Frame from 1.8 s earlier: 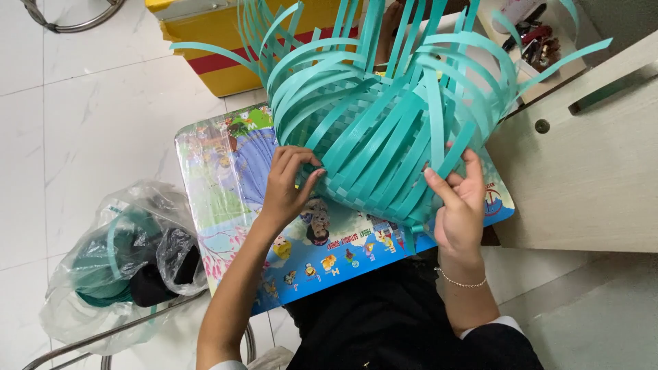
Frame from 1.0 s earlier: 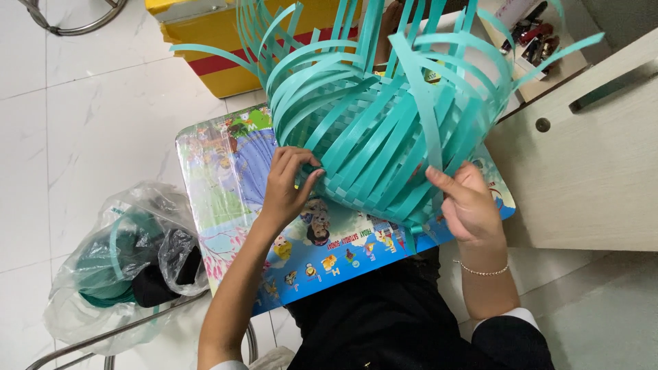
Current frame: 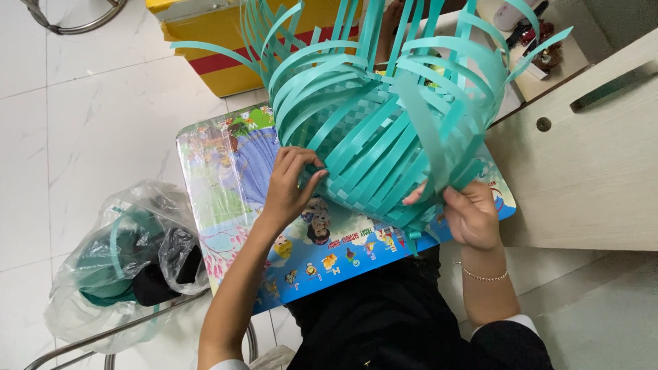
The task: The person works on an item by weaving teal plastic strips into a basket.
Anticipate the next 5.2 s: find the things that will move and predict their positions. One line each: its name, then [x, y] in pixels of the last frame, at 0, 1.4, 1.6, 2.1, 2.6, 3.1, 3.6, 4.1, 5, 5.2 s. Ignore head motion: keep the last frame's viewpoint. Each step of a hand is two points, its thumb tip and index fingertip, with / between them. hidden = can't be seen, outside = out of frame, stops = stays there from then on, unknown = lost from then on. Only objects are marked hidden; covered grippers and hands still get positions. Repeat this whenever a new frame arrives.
left hand: [326, 168]/[320, 166] [324, 163]/[316, 164] [324, 163]/[317, 163] [332, 167]/[329, 161] [383, 192]/[379, 157] [384, 196]/[379, 154] [382, 193]/[377, 156] [379, 197]/[375, 158] stops
right hand: [445, 191]/[427, 196] [407, 182]/[401, 166] [409, 186]/[403, 176] [400, 213]/[399, 196] [419, 206]/[443, 181] [409, 205]/[425, 197] [433, 207]/[429, 193] [419, 212]/[429, 163] [411, 204]/[436, 157] [423, 196]/[444, 155]

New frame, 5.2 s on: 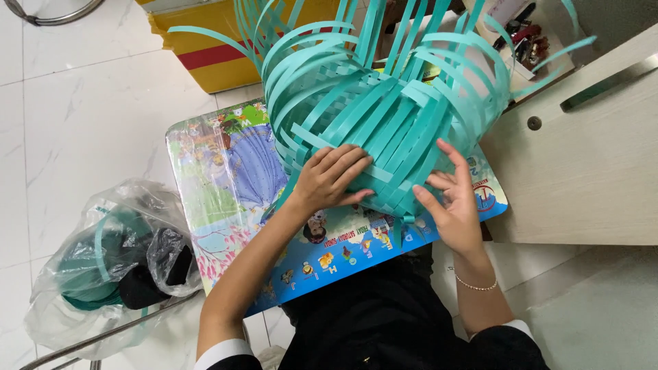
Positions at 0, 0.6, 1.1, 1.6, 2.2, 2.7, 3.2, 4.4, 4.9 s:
left hand: [372, 193]/[373, 157] [374, 191]/[369, 164] [367, 162]/[371, 162] [372, 195]/[390, 176] [367, 184]/[381, 180] [377, 181]/[363, 178] [372, 197]/[381, 198] unknown
right hand: [420, 190]/[440, 150] [406, 186]/[447, 153] [382, 184]/[374, 155] [392, 165]/[383, 150] [382, 182]/[374, 172] [390, 182]/[384, 180] [387, 163]/[386, 161] [388, 178]/[392, 185] [387, 181]/[390, 185]

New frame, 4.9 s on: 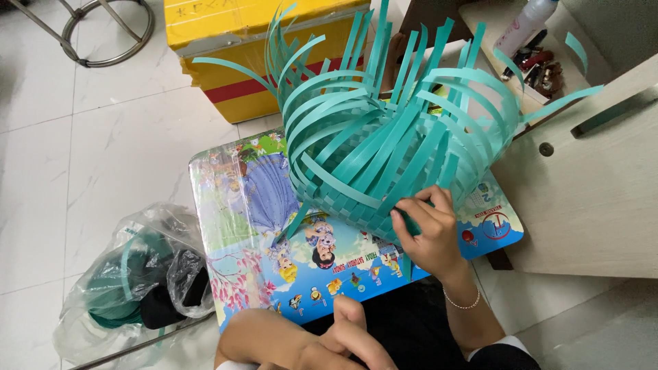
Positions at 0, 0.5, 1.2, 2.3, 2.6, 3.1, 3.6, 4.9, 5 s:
teal woven plastic basket: [391, 154] [388, 157] [402, 161] [400, 159] [402, 160] [401, 160] [399, 158] stops
right hand: [391, 208]/[395, 212] [380, 202]/[395, 200] [431, 205]/[433, 203] [426, 189]/[439, 204] [425, 186]/[437, 202] [421, 184]/[438, 202] [419, 190]/[436, 207] [381, 205]/[366, 195] [383, 204]/[366, 196]

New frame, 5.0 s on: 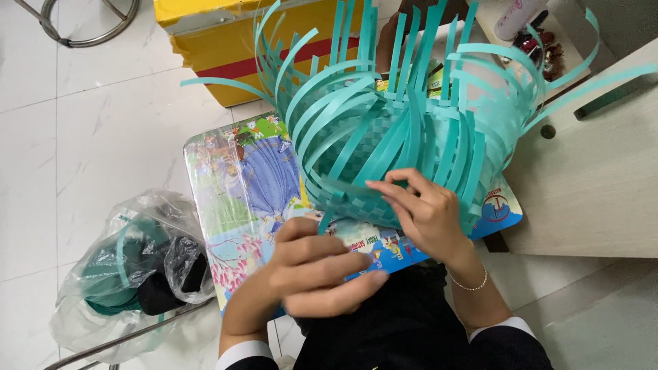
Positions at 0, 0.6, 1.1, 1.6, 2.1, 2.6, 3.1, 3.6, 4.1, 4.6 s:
left hand: [364, 271]/[380, 271] [380, 173]/[383, 171] [388, 168]/[386, 155] [388, 189]/[383, 197] [386, 170]/[393, 174] [353, 150]/[361, 147] [346, 139]/[365, 143] [356, 148]/[379, 136] [375, 176]/[378, 172] [367, 199]/[368, 199]
right hand: [386, 191]/[370, 182] [395, 192]/[394, 193] [395, 193]/[395, 194] [405, 178]/[402, 173] [397, 178]/[397, 167] [377, 184]/[410, 155] [373, 187]/[374, 174] [378, 191]/[375, 187] [373, 196]/[379, 192] [387, 186]/[388, 184]

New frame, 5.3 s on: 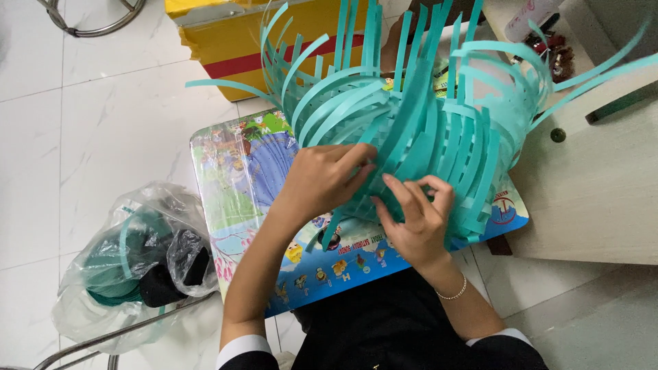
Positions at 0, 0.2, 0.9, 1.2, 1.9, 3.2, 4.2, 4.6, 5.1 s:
left hand: [368, 162]/[368, 160] [362, 158]/[367, 152] [357, 150]/[364, 144] [356, 143]/[361, 138] [409, 201]/[407, 155] [405, 195]/[406, 166] [415, 192]/[405, 166] stops
right hand: [378, 195]/[385, 176] [379, 196]/[386, 177] [440, 221]/[485, 182] [441, 219]/[492, 191] [441, 213]/[471, 186] [443, 209]/[467, 198] [453, 210]/[472, 212] [463, 207]/[481, 208] [461, 210]/[482, 219]

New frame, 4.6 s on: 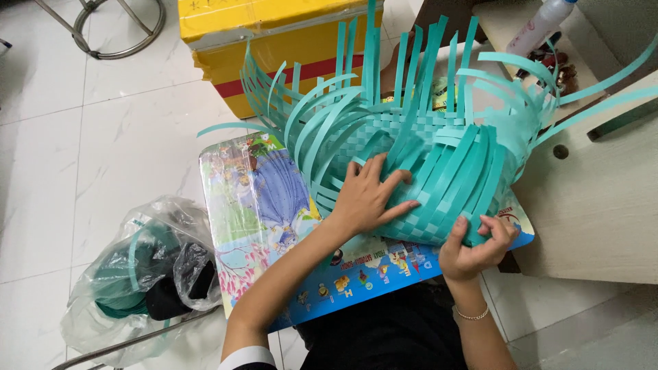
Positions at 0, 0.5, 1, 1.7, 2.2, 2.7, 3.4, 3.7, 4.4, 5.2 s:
right hand: [464, 218]/[482, 219] [462, 221]/[484, 230] [464, 255]/[474, 230] [466, 231]/[468, 219] [463, 232]/[467, 219] [464, 235]/[466, 221] [459, 231]/[476, 230] [461, 230]/[472, 230] [464, 237]/[471, 227] [469, 235]/[475, 227]

